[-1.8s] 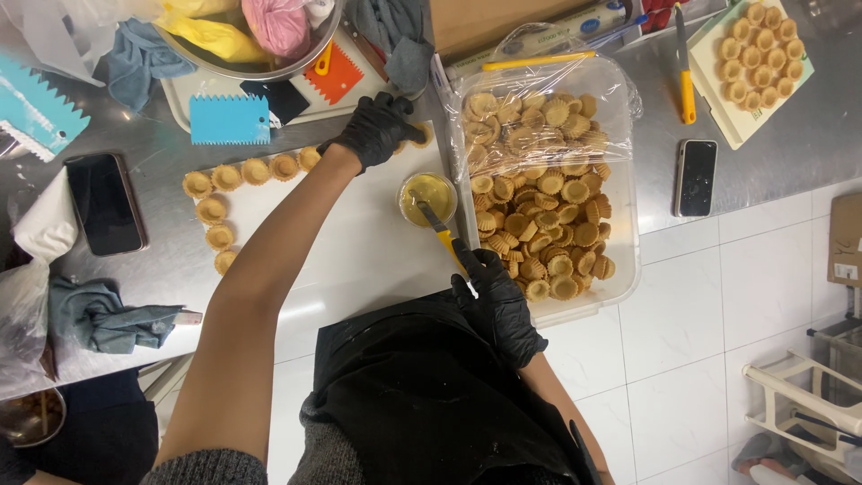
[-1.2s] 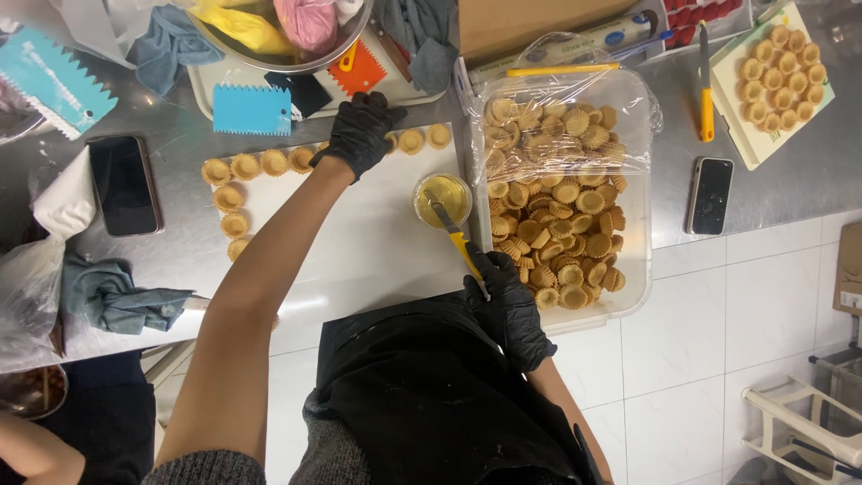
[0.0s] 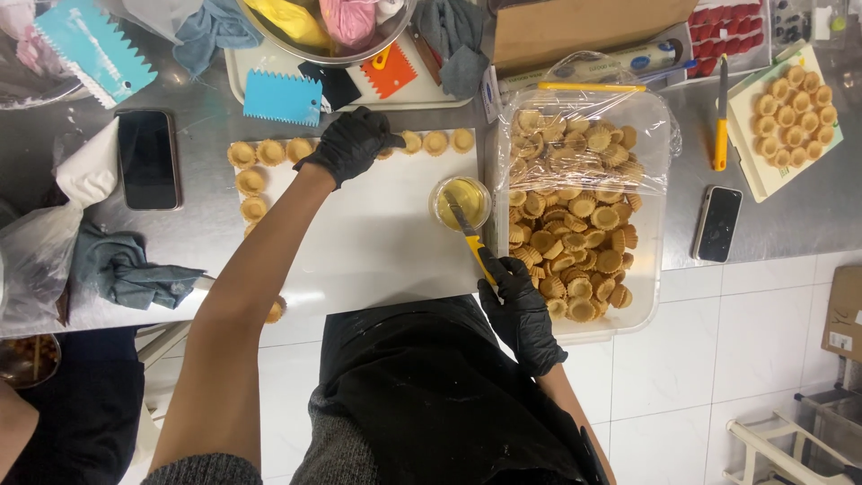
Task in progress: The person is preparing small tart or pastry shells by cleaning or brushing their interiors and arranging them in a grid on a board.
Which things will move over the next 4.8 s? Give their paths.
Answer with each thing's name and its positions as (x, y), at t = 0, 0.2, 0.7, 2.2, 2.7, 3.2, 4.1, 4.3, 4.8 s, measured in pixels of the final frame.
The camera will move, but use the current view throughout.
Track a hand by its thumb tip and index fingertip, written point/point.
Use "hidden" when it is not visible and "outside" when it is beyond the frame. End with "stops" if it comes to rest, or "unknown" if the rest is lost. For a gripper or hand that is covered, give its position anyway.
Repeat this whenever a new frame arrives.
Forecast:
yellow-handled metal spatula: (471, 237) (469, 239) (468, 241) (460, 242) (459, 243) (465, 240) (499, 266) stops
small tart shell: hidden hidden hidden hidden hidden hidden (582, 220) (493, 186) (428, 193)
left hand: (382, 144)/(393, 140) (350, 131)/(371, 117) (321, 148)/(337, 130) (240, 162)/(208, 118) (250, 194)/(192, 155) (420, 207)/(429, 195) (570, 230)/(594, 215) (477, 187)/(473, 151) (407, 203)/(418, 197)
right hand: (481, 286)/(481, 249) (481, 287)/(480, 252) (481, 291)/(480, 254) (475, 291)/(470, 258) (472, 292)/(467, 258) (459, 277)/(468, 237) (519, 293)/(504, 272) (516, 299)/(505, 278) (515, 296)/(506, 270)

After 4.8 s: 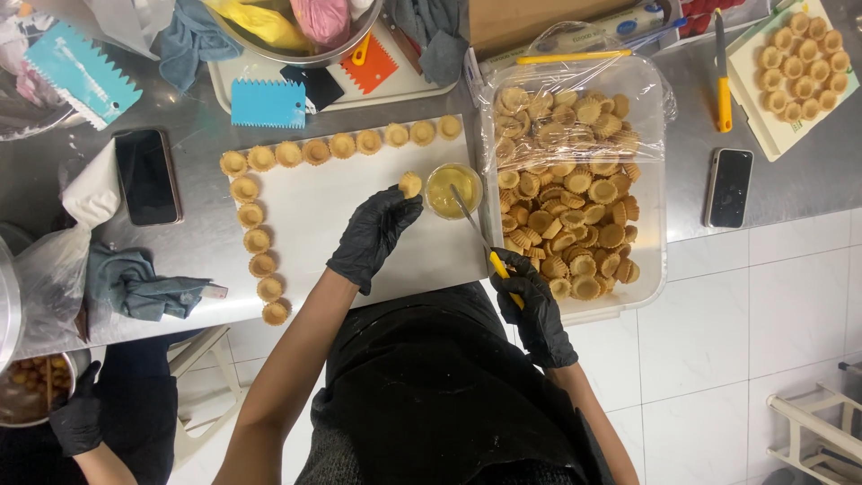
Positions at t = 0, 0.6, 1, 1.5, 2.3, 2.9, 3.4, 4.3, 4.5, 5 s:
small tart shell: (409, 185) (438, 193) (443, 195) (440, 218) (268, 192) stops
small tart shell: hidden hidden hidden hidden hidden hidden hidden (427, 193) (431, 194) (364, 178)
left hand: (392, 197)/(403, 190) (428, 191)/(436, 196) (426, 197)/(434, 201) (436, 232)/(437, 225) (272, 204)/(268, 202) (475, 200)/(488, 181) (576, 204)/(590, 191) (415, 190)/(425, 197) (419, 191)/(429, 200) (369, 195)/(364, 199)
right hand: (506, 281)/(496, 256) (484, 282)/(483, 246) (490, 274)/(491, 238) (510, 272)/(501, 248) (498, 274)/(490, 249) (486, 274)/(481, 251) (496, 275)/(491, 254) (488, 279)/(489, 244) stops

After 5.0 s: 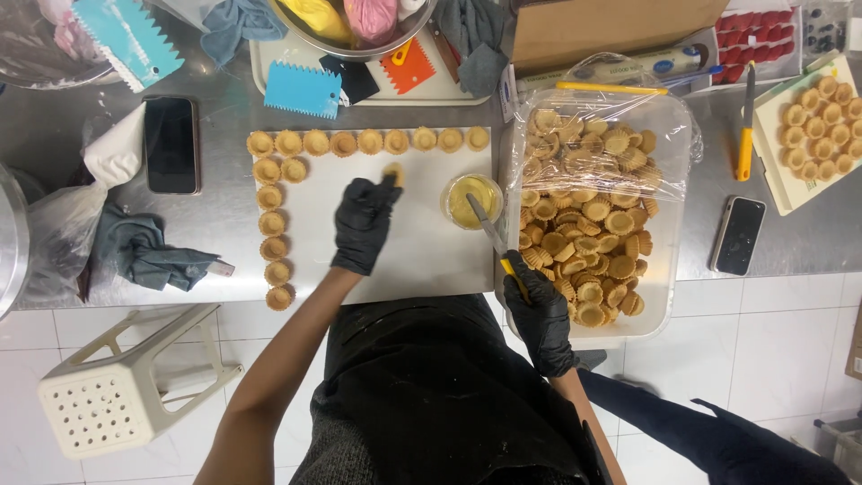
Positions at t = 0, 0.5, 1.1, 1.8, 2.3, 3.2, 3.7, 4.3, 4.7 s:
yellow-handled metal spatula: (501, 253) (497, 256) (502, 264) (511, 251) (520, 250) (503, 255) (502, 258) (500, 268) (498, 266)
small tart shell: (393, 174) (315, 169) stops
small tart shell: hidden hidden hidden (495, 164) (467, 197) (447, 193) (346, 171) stops
left hand: (394, 191)/(388, 195) (325, 183)/(318, 185) (546, 207)/(547, 196) (482, 161)/(491, 151) (449, 199)/(460, 203) (440, 208)/(440, 196) (351, 188)/(348, 179) (563, 218)/(545, 223) (579, 216)/(571, 216)
right hand: (506, 284)/(511, 256) (503, 284)/(505, 256) (505, 284)/(509, 254) (528, 273)/(519, 259) (535, 284)/(536, 260) (510, 287)/(516, 260) (507, 289)/(512, 261) (502, 288)/(509, 259) (498, 287)/(506, 263)

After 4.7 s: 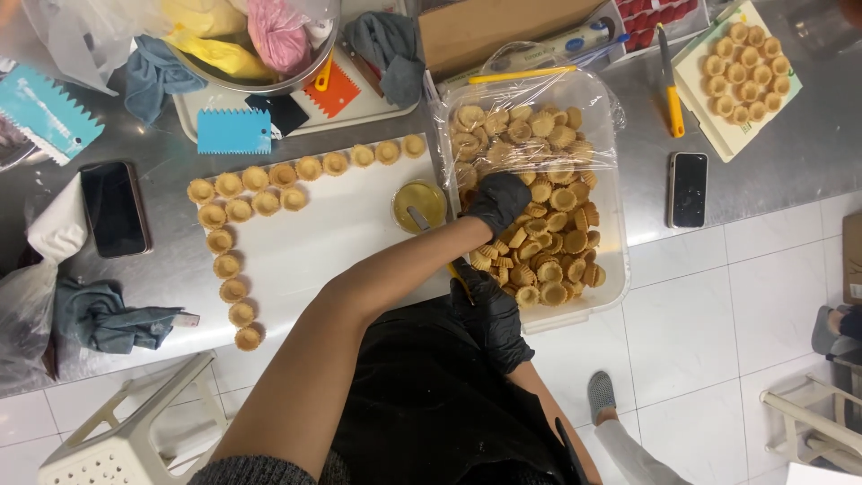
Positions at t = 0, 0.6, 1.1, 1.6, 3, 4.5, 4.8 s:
yellow-handled metal spatula: (453, 269) (469, 252) (439, 256) (446, 257) (447, 267) (458, 258) (449, 266)
small tart shell: hidden (387, 203) (386, 204) (394, 207) (319, 193) stops
left hand: (530, 207)/(523, 208) (372, 209)/(379, 208) (373, 215)/(382, 208) (392, 218)/(397, 216) (367, 202)/(369, 179) (394, 218)/(406, 213) (384, 219)/(395, 214)
right hand: (456, 291)/(460, 266) (492, 276)/(482, 260) (460, 295)/(453, 262) (462, 291)/(465, 265) (455, 292)/(460, 265) (474, 291)/(477, 265) (470, 303)/(463, 271)

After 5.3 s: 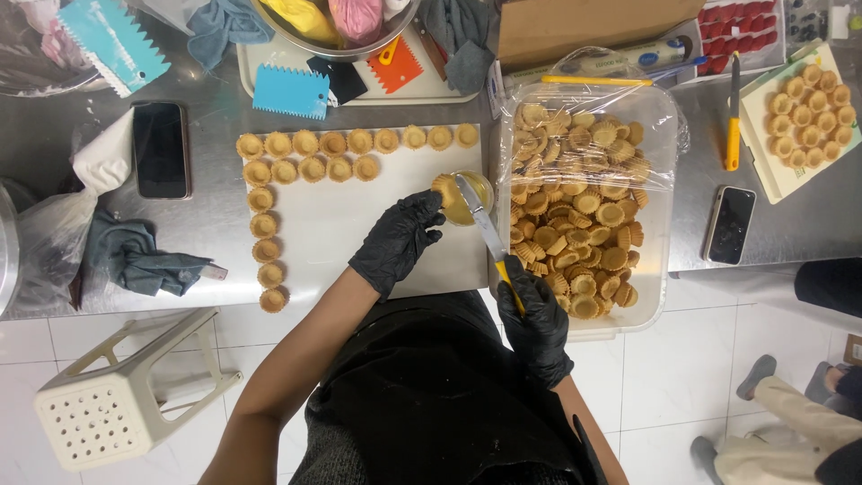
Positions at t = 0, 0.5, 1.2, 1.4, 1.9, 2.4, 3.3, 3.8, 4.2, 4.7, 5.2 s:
yellow-handled metal spatula: (494, 248) (500, 248) (495, 256) (492, 265) (500, 266) (499, 247) (486, 254) (492, 259) (493, 270) (482, 237) (507, 235)
small tart shell: (443, 190) (413, 177) (395, 163) stops
small tart shell: hidden hidden hidden hidden hidden (449, 186) (416, 168) (417, 162) stops
left hand: (428, 201)/(437, 197) (414, 197)/(412, 182) (443, 181)/(451, 155) (530, 204)/(525, 199) (550, 221)/(556, 207) (429, 197)/(437, 190) (414, 183)/(414, 172) (407, 184)/(410, 173) (541, 214)/(538, 213) (589, 248)/(595, 235) (439, 198)/(445, 183)
right hand: (500, 287)/(512, 261) (501, 279)/(513, 255) (499, 285)/(507, 258) (497, 293)/(504, 263) (501, 288)/(508, 262) (518, 282)/(513, 262) (491, 285)/(496, 259) (497, 286)/(503, 260) (496, 294)/(503, 267) (502, 287)/(503, 275) (527, 267)/(521, 241)

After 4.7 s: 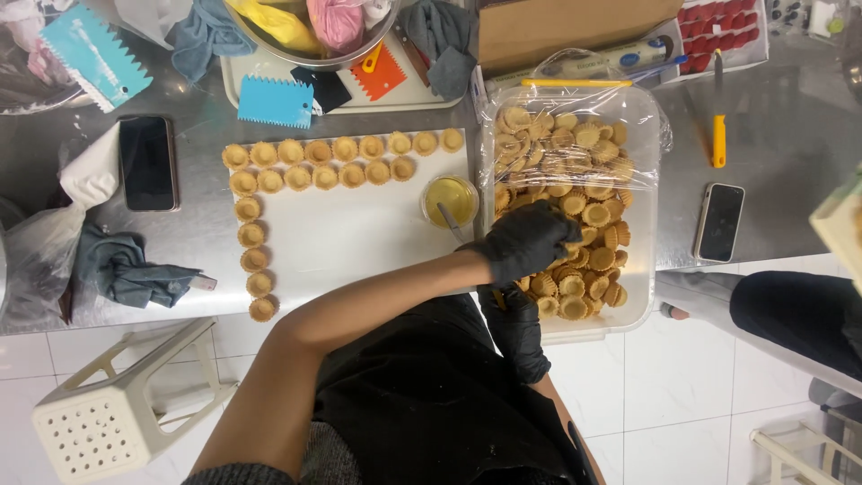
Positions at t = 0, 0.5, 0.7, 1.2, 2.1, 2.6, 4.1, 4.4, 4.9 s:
yellow-handled metal spatula: (463, 244) (483, 242) (467, 246) (461, 253) (475, 267) (488, 271) (462, 294) (472, 292) (461, 268)
small clear cup of yellow liquid: (448, 202) (448, 202) (448, 202) (448, 202) (448, 202) (450, 204) (408, 252) stops
small tart shell: hidden (437, 195) (435, 200) (418, 196) (426, 169) stops
left hand: (567, 252)/(573, 239) (415, 208)/(421, 192) (414, 211)/(422, 199) (400, 206)/(407, 190) (419, 183)/(435, 172) (430, 207)/(416, 189) (549, 221)/(553, 218) (550, 237)/(553, 234) (350, 228)/(354, 211)
right hand: (484, 294)/(486, 281) (504, 273)/(497, 248) (480, 280)/(483, 250) (476, 293)/(475, 259) (482, 299)/(490, 269) (494, 298)/(502, 273) (490, 320)/(483, 300) (489, 317)/(486, 295) (495, 289)/(472, 284)

